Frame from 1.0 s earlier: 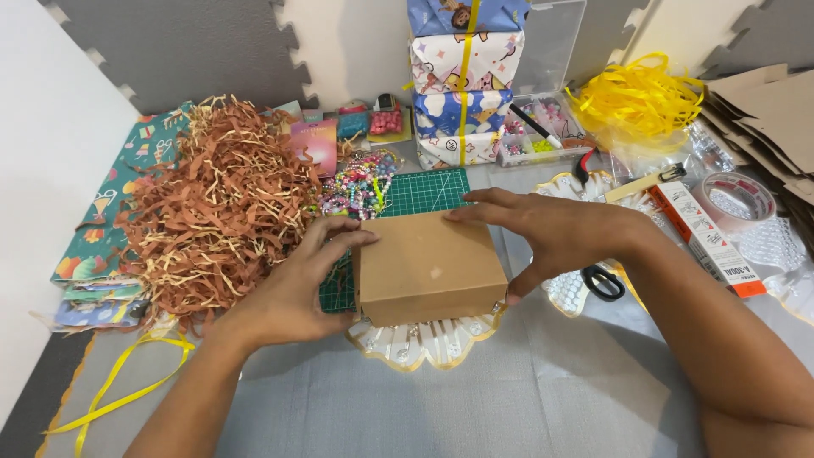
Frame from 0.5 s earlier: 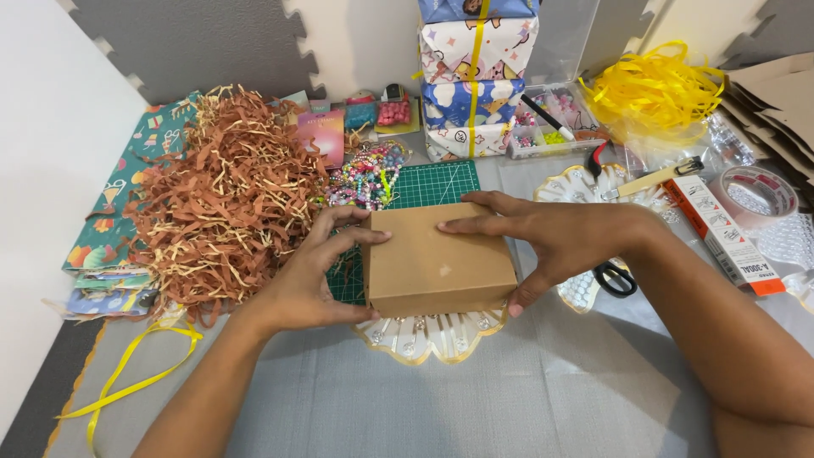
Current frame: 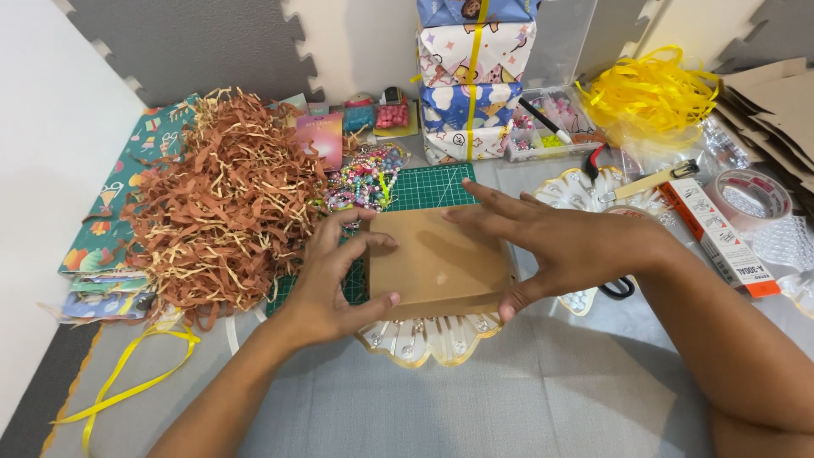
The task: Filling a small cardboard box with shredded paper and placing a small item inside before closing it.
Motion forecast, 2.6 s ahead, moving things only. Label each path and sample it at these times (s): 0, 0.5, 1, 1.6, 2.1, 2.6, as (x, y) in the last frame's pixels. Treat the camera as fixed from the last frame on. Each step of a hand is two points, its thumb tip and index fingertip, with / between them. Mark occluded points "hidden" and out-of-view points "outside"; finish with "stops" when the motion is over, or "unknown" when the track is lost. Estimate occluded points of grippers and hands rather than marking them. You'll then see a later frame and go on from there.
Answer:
small brown cardboard box: (440, 260) (428, 265) (425, 263) (411, 258) (408, 256) (412, 261)
left hand: (397, 301)/(393, 252) (506, 316)/(484, 263) (487, 313)/(474, 266) (475, 310)/(462, 270) (476, 317)/(467, 281) (388, 269)/(380, 233)
right hand: (506, 322)/(447, 216) (498, 303)/(444, 239) (497, 312)/(442, 245) (485, 307)/(444, 251) (469, 279)/(457, 257) (437, 309)/(437, 214)

